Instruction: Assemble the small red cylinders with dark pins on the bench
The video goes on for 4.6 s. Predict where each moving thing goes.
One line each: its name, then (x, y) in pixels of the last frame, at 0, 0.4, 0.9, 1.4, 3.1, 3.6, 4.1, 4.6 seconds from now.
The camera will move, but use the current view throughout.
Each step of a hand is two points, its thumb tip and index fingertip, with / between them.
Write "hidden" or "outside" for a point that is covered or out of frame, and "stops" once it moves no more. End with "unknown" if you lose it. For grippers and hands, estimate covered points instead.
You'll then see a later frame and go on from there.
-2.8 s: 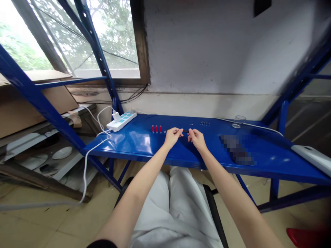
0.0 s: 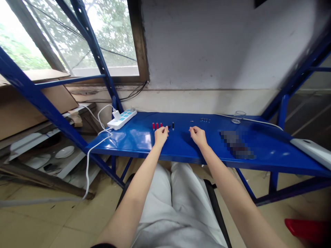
black cylinder with clear barrel: (173, 125) (173, 125) (173, 125) (173, 125) (168, 135) (176, 126) (180, 127) (179, 129)
right hand: (191, 128)/(189, 132) (190, 128)/(189, 132) (190, 128)/(189, 132) (190, 128)/(189, 132) (168, 137)/(169, 138) (179, 128)/(179, 130) (185, 124)/(182, 125) (183, 125)/(182, 125)

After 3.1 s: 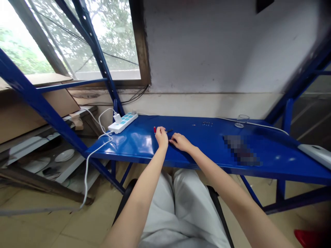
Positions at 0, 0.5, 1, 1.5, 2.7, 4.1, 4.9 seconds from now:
black cylinder with clear barrel: (170, 140) (178, 131) (182, 131) (182, 133) (184, 129) (194, 126) (192, 125)
right hand: (169, 141)/(171, 142) (181, 132)/(182, 134) (187, 128)/(185, 129) (186, 129)/(184, 129) (191, 127)/(187, 126) (192, 128)/(194, 130) (191, 128)/(193, 129)

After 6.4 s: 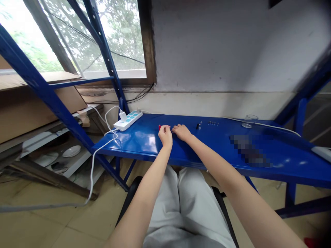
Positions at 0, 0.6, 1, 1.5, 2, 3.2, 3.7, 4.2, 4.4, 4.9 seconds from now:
black cylinder with clear barrel: (171, 130) (176, 129) (191, 124) (190, 131) (190, 133) (187, 134) stops
left hand: (168, 126)/(171, 128) (171, 127)/(174, 129) (181, 127)/(180, 124) (185, 131)/(185, 128) (186, 131)/(186, 129) (182, 129)/(182, 136) (183, 129)/(183, 132) (181, 128)/(182, 135) (180, 127)/(181, 136) (181, 127)/(178, 136)
right hand: (175, 132)/(173, 132) (179, 131)/(176, 131) (193, 124)/(195, 122) (194, 128)/(191, 132) (193, 129)/(190, 133) (190, 131)/(187, 136) (189, 131)/(188, 134) stops

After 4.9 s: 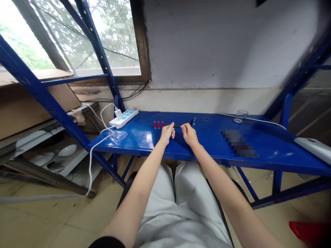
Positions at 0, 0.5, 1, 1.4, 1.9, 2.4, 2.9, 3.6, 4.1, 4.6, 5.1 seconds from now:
black cylinder with clear barrel: (178, 127) (179, 126) (181, 123) (179, 126) (178, 128) (185, 126) (192, 124) stops
left hand: (175, 122)/(172, 131) (176, 122)/(177, 127) (177, 123)/(176, 129) (177, 123)/(175, 128) (177, 125)/(179, 127) (176, 125)/(179, 129) (177, 126)/(180, 131) (178, 126)/(180, 132) (178, 126)/(180, 132) (177, 126)/(179, 132) (171, 127)/(168, 120)
right hand: (183, 127)/(181, 129) (184, 125)/(183, 128) (186, 124)/(185, 125) (181, 127)/(181, 128) (178, 130)/(178, 131) (184, 129)/(187, 131) (192, 126)/(194, 127) (194, 127)/(195, 126) stops

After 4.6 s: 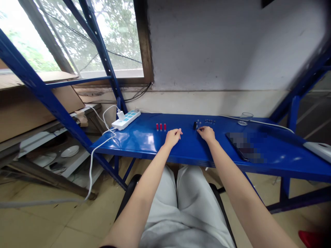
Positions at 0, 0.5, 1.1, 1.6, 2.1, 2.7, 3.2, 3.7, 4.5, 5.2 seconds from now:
red cylinder with clear barrel: (165, 127) (165, 127) (165, 126) (174, 129) (182, 130) (182, 130) (182, 131) (184, 132) (183, 135) (196, 129)
left hand: (181, 129)/(182, 135) (174, 130)/(171, 123) (167, 128)/(164, 123) (175, 127)/(176, 128) (180, 130)/(181, 129) (180, 130)/(181, 129) (180, 130)/(181, 130) (181, 131)/(181, 131) (182, 133)/(182, 133) (180, 130)/(180, 132)
right hand: (198, 130)/(199, 130) (199, 130)/(197, 130) (195, 130)/(193, 131) (194, 131)/(192, 131) (190, 130)/(189, 131) (188, 131)/(187, 132) (187, 132)/(185, 130) (189, 130)/(186, 129) (184, 136)/(182, 136) (195, 132)/(197, 134)

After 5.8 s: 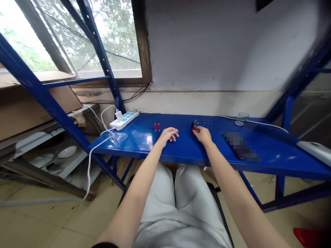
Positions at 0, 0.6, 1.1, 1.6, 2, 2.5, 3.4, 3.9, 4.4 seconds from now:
left hand: (177, 130)/(178, 132) (177, 130)/(178, 132) (178, 131)/(178, 132) (178, 131)/(178, 133) (178, 131)/(178, 133) (165, 121)/(166, 119) (163, 124)/(163, 124) (163, 126)/(163, 126) (165, 126)/(163, 126)
right hand: (194, 131)/(195, 133) (193, 130)/(194, 132) (198, 132)/(197, 131) (196, 131)/(197, 133) (197, 133)/(198, 131) (201, 127)/(201, 124) (199, 127)/(198, 125) stops

